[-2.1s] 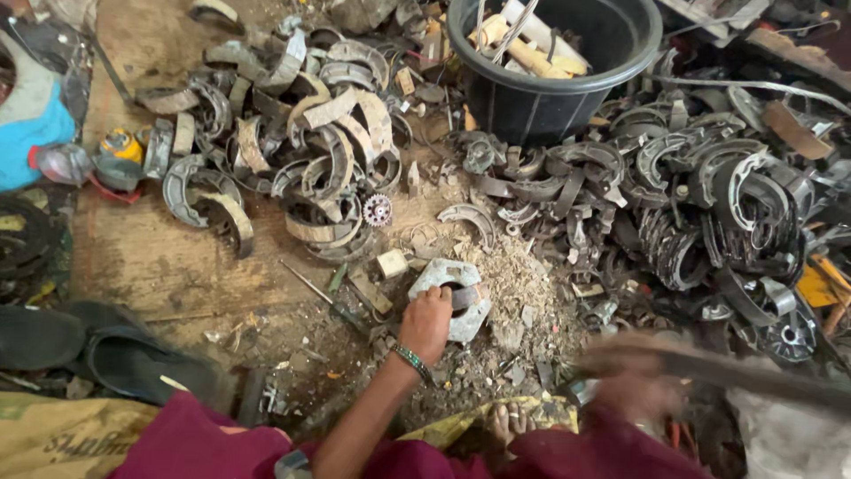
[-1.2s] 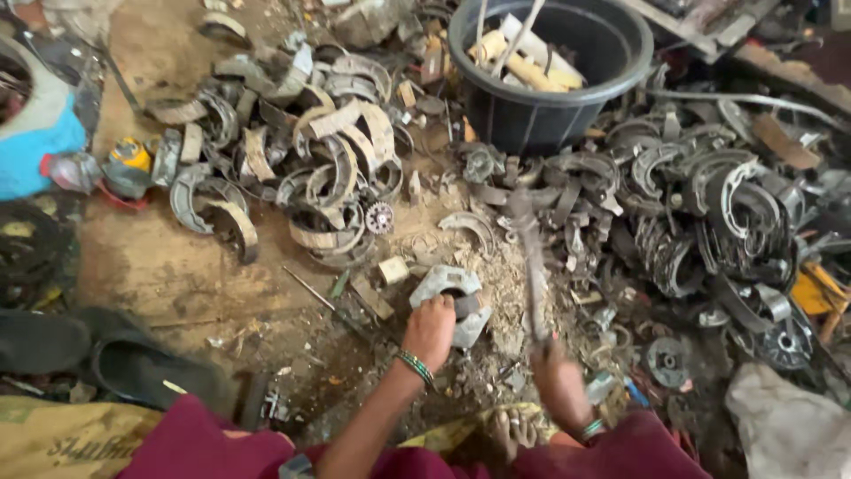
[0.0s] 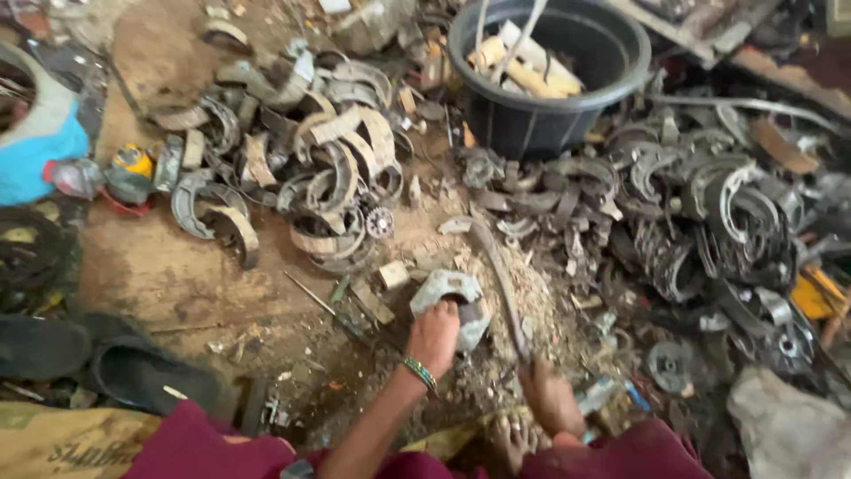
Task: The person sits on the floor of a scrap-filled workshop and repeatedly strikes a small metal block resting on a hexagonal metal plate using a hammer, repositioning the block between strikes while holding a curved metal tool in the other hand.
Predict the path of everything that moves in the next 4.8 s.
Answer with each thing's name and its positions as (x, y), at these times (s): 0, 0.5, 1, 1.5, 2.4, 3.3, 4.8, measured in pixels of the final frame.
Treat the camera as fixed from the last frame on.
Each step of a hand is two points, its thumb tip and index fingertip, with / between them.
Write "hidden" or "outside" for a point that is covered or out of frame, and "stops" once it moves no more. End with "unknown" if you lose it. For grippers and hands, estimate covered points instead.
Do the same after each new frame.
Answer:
long curved metal chopping blade: (505, 293) (520, 302) (788, 384) (770, 328) (619, 286) (583, 260) (787, 376)
right hand: (521, 347)/(538, 326) (526, 351)/(544, 324) (683, 354)/(711, 315) (648, 324)/(655, 311) (554, 349)/(562, 323) (564, 329)/(573, 323) (689, 355)/(681, 332)

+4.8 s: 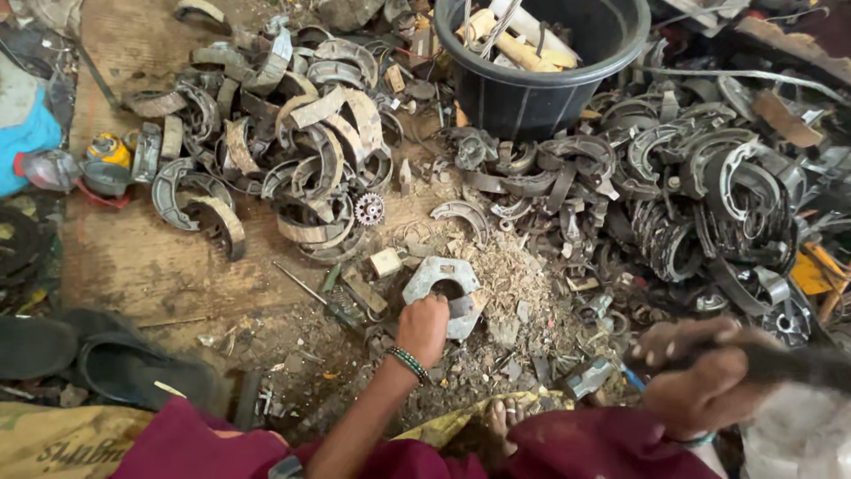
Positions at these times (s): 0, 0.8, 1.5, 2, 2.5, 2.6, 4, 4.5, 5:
long curved metal chopping blade: (785, 363) (600, 290) (493, 302) (731, 401) (761, 327) (740, 379) (666, 330) (773, 363) (736, 278)
right hand: (684, 342)/(676, 318) (540, 339)/(557, 319) (513, 344)/(536, 318) (605, 336)/(632, 308) (648, 324)/(659, 312) (623, 333)/(635, 318) (546, 332)/(547, 339) (690, 366)/(676, 340) (625, 322)/(614, 318)

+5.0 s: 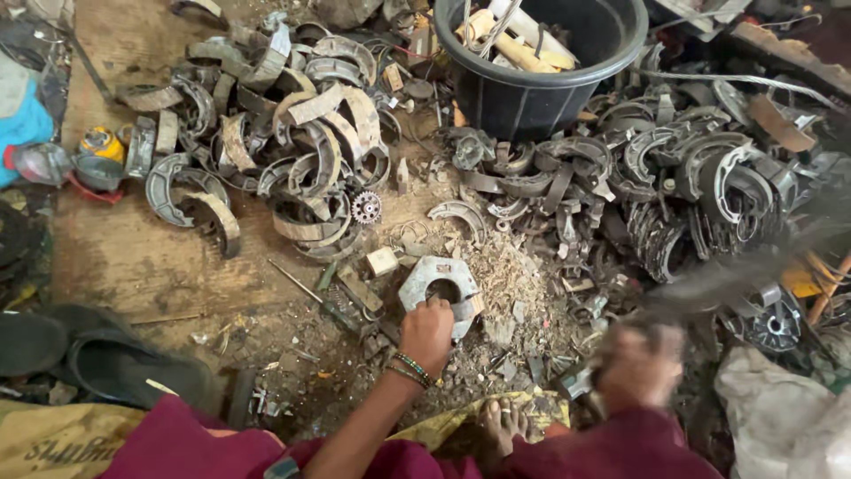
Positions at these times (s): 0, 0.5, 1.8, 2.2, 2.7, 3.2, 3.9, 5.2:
long curved metal chopping blade: (731, 279) (530, 268) (551, 254) (569, 283) (769, 380) (702, 261) (762, 339) (765, 353)
right hand: (621, 322)/(610, 318) (538, 339)/(542, 331) (542, 328)/(548, 329) (529, 341)/(536, 331) (696, 373)/(652, 343) (612, 319)/(596, 322) (642, 332)/(634, 318) (651, 331)/(635, 323)

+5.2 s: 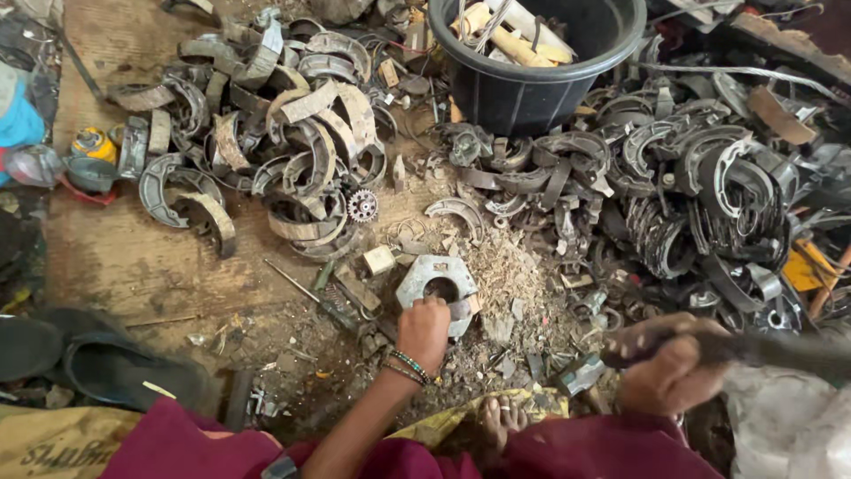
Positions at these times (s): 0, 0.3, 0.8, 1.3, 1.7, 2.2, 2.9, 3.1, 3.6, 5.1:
long curved metal chopping blade: (765, 351) (494, 277) (596, 282) (750, 370) (567, 249) (495, 282) (490, 281) (645, 244) (536, 275) (504, 319)
curved brake shoe with tan lining: (457, 309) (460, 311) (457, 308) (460, 309) (459, 308) (457, 307) (462, 314) (461, 312) (455, 306) (452, 272)
left hand: (439, 312)/(439, 311) (442, 308)/(441, 310) (440, 311)/(441, 312) (440, 312)/(441, 312) (438, 312)/(439, 314) (438, 307)/(439, 309) (442, 315)/(441, 314) (442, 318)/(442, 316) (436, 310)/(436, 313) (455, 277)/(451, 263)
right hand: (649, 329)/(633, 321) (511, 337)/(527, 327) (537, 344)/(546, 333) (648, 357)/(624, 336) (547, 333)/(557, 327) (505, 348)/(531, 326) (515, 339)/(524, 338) (561, 323)/(555, 317) (531, 335)/(539, 339) (496, 361)/(509, 350)

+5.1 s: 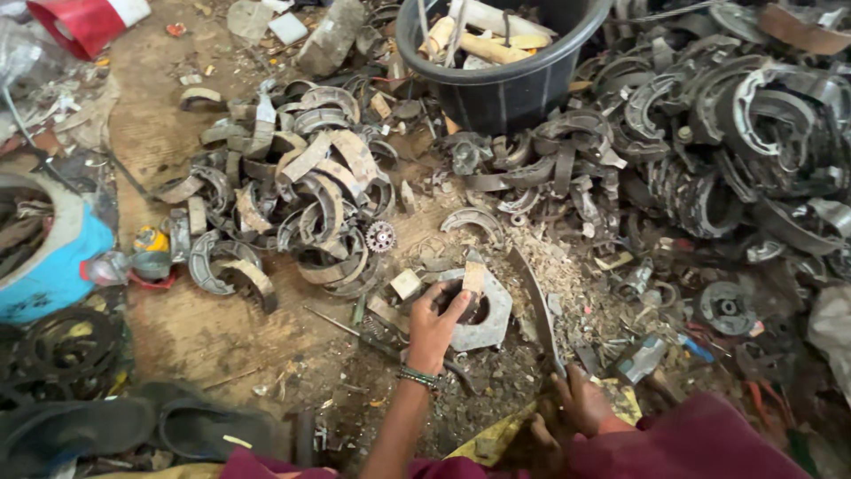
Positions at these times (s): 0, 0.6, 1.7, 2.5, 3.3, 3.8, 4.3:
long curved metal chopping blade: (540, 317) (539, 313) (541, 314) (537, 312) (547, 231) (510, 231) (484, 248)
curved brake shoe with tan lining: (469, 283) (428, 284) (443, 292) (435, 288) (443, 293) stops
left hand: (472, 288)/(467, 275) (419, 271)/(405, 258) (439, 283)/(440, 295) (429, 278)/(438, 277) (434, 287)/(435, 288) stops
right hand: (539, 362)/(552, 347) (534, 360)/(550, 335) (541, 362)/(557, 345) (537, 362)/(551, 339) (548, 325)/(556, 324) (544, 323)/(550, 323) (535, 320)/(543, 314)

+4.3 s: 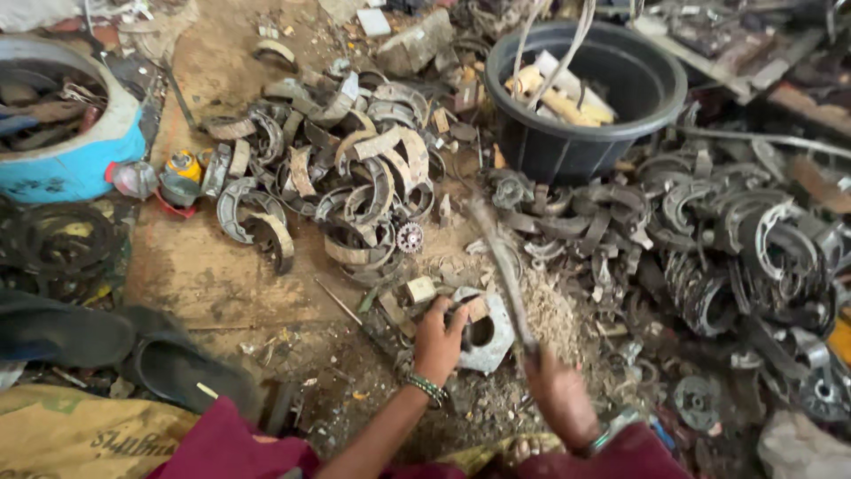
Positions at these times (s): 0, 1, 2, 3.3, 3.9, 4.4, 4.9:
long curved metal chopping blade: (507, 279) (495, 299) (719, 376) (521, 297) (627, 309) (738, 374) (724, 316)
curved brake shoe with tan lining: (469, 310) (465, 304) (462, 301) stops
left hand: (470, 298)/(458, 298) (462, 291)/(450, 291) (460, 291)/(451, 297) (451, 288)/(446, 294) (447, 282)/(445, 289) (446, 283)/(443, 290) (451, 286)/(445, 296)
right hand: (537, 361)/(544, 358) (576, 354)/(580, 346) (576, 368)/(577, 350) (542, 368)/(544, 362) (543, 365)/(553, 353) (587, 354)/(588, 347) (596, 352)/(594, 345)

